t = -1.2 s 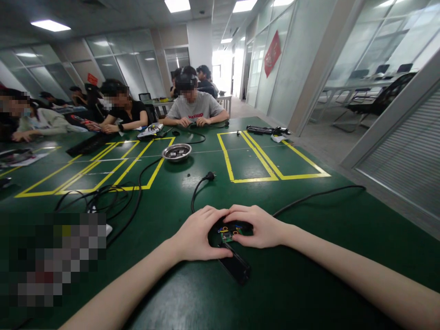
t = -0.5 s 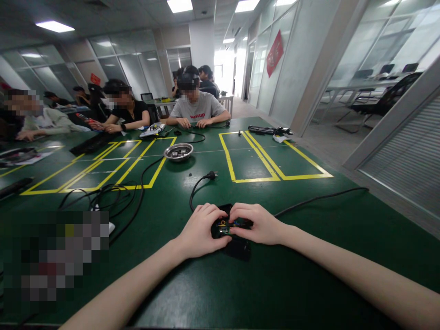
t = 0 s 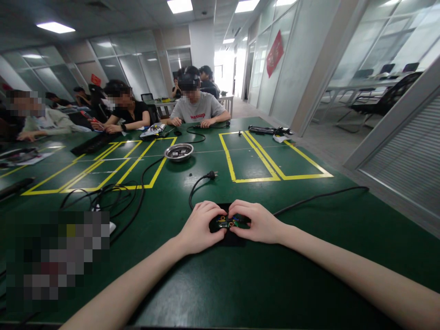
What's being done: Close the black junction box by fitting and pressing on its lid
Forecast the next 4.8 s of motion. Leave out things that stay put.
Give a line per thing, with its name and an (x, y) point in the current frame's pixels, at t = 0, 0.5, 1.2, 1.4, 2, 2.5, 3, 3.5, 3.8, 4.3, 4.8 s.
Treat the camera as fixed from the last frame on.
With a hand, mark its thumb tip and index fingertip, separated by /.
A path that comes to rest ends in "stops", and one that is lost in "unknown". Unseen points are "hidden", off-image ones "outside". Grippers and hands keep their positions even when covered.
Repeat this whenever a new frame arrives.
black junction box base: (232, 238) (230, 237) (230, 237) (230, 237) (230, 237) (229, 237) (228, 231) stops
circuit board with attached black power cord: (227, 223) (225, 221) (225, 220) (228, 225) (229, 232) (228, 233) (227, 227) stops
left hand: (223, 231)/(228, 221) (209, 220)/(212, 219) (208, 221)/(209, 221) (209, 226)/(209, 227) (209, 236)/(209, 236) (210, 238)/(204, 238) (210, 231)/(205, 236) (217, 223)/(208, 231) (218, 224)/(207, 230) (211, 214)/(213, 206) (213, 215)/(216, 211)
right hand: (233, 228)/(230, 224) (240, 218)/(240, 217) (238, 216)/(247, 221) (240, 216)/(251, 225) (239, 221)/(252, 230) (239, 224)/(252, 233) (237, 213)/(247, 223) (238, 212)/(236, 212) (239, 213)/(236, 210) (237, 211)/(233, 208) (235, 210)/(227, 208)

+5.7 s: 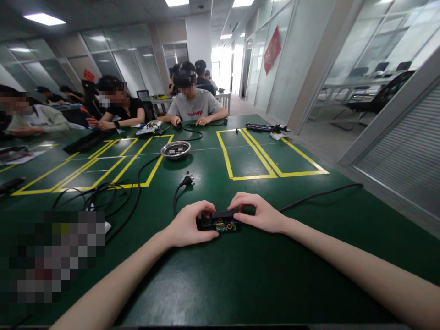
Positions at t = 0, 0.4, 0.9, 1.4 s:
left hand: (214, 233)/(215, 216) (216, 235)/(215, 223) (222, 233)/(220, 222) (226, 231)/(217, 228)
right hand: (233, 216)/(229, 214) (237, 232)/(228, 222) (230, 230)/(221, 220) (228, 232)/(226, 223)

